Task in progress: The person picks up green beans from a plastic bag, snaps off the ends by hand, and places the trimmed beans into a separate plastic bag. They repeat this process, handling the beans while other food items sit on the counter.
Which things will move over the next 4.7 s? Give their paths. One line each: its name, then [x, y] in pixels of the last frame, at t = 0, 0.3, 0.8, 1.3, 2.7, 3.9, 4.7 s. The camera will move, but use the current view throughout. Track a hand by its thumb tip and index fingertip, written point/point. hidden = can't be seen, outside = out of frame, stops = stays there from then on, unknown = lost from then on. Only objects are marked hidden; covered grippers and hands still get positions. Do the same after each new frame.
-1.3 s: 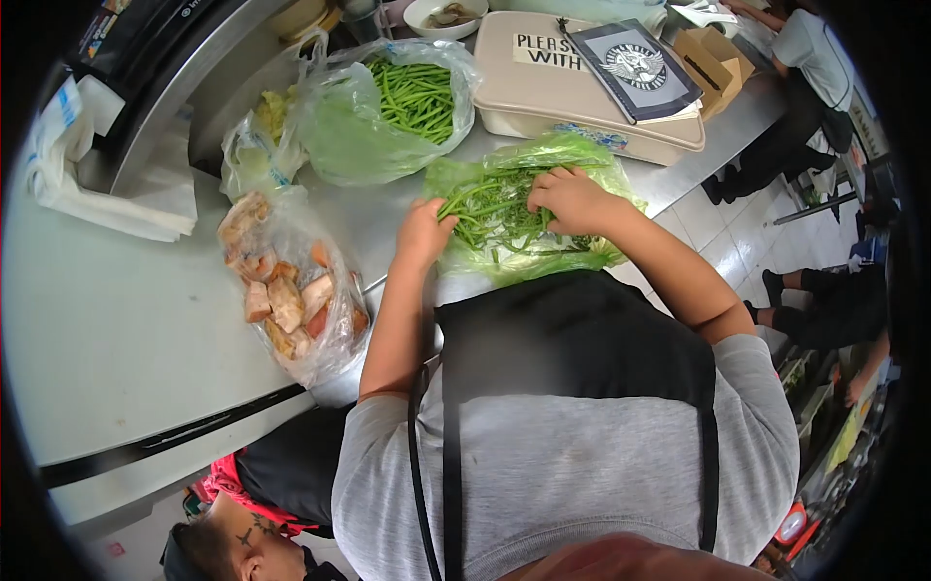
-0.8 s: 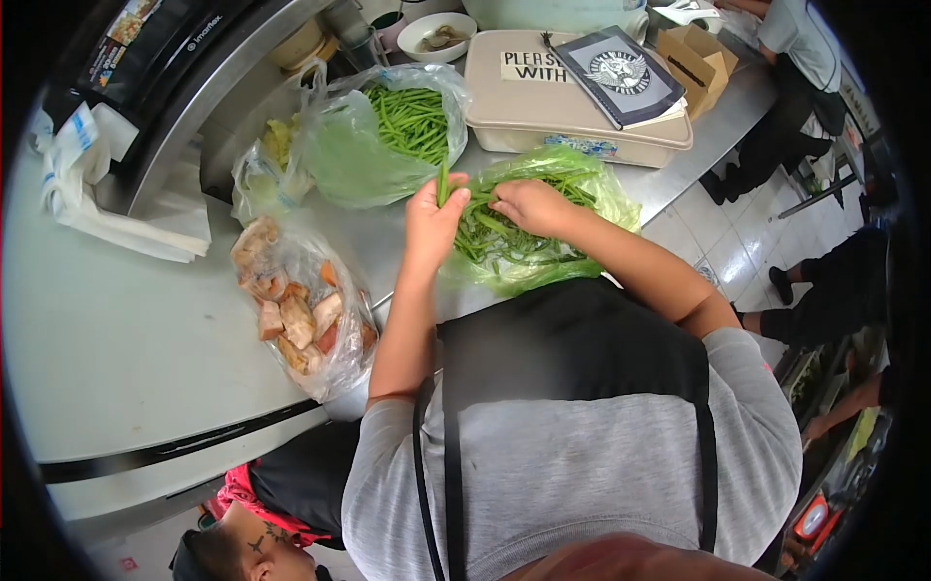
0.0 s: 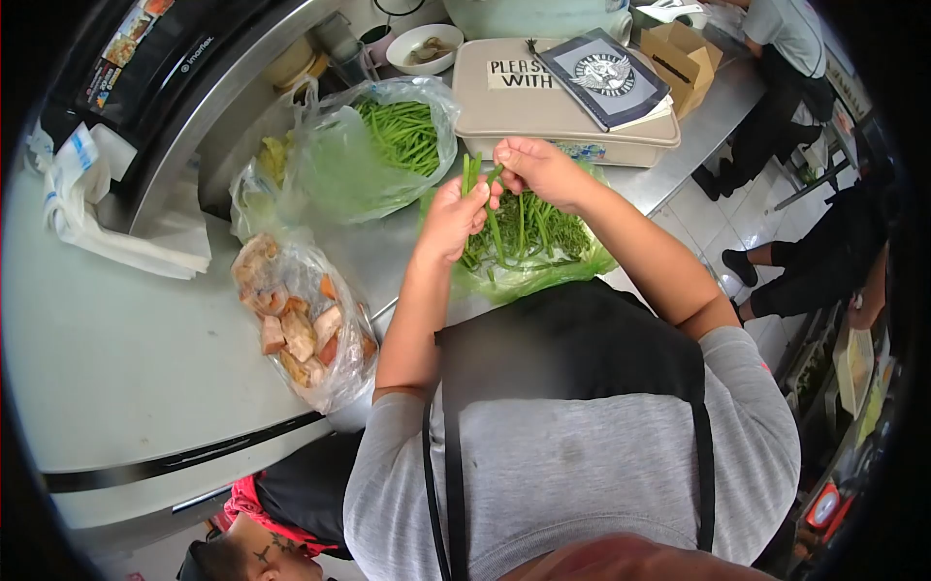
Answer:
bunch of green beans: [473, 180] [440, 181] [439, 199] [458, 197] [469, 190] [486, 185] [500, 182]
left hand: [486, 184]/[493, 188] [445, 157]/[455, 159] [417, 168]/[428, 171] [479, 194]/[485, 191] [475, 181]/[481, 181] [504, 196]/[503, 196] [522, 191]/[519, 184]
right hand: [498, 152]/[497, 169] [497, 213]/[511, 218] [506, 168]/[506, 192] [515, 233]/[511, 228] [509, 189]/[516, 203] [509, 181]/[500, 178] [520, 169]/[525, 178]

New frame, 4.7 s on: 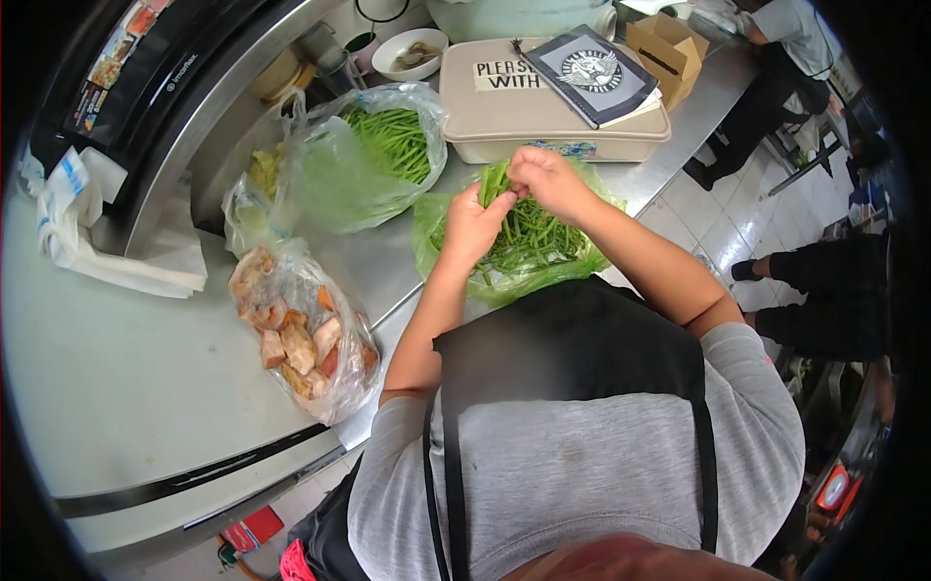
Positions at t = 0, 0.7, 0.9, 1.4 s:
bunch of green beans: [492, 186] [450, 182] [470, 189] [457, 202]
left hand: [514, 194]/[511, 187] [465, 165]/[470, 165] [499, 182]/[504, 178] [467, 184]/[474, 191]
right hand: [511, 171]/[517, 180] [503, 190]/[508, 193] [514, 163]/[516, 174] [544, 196]/[549, 193]

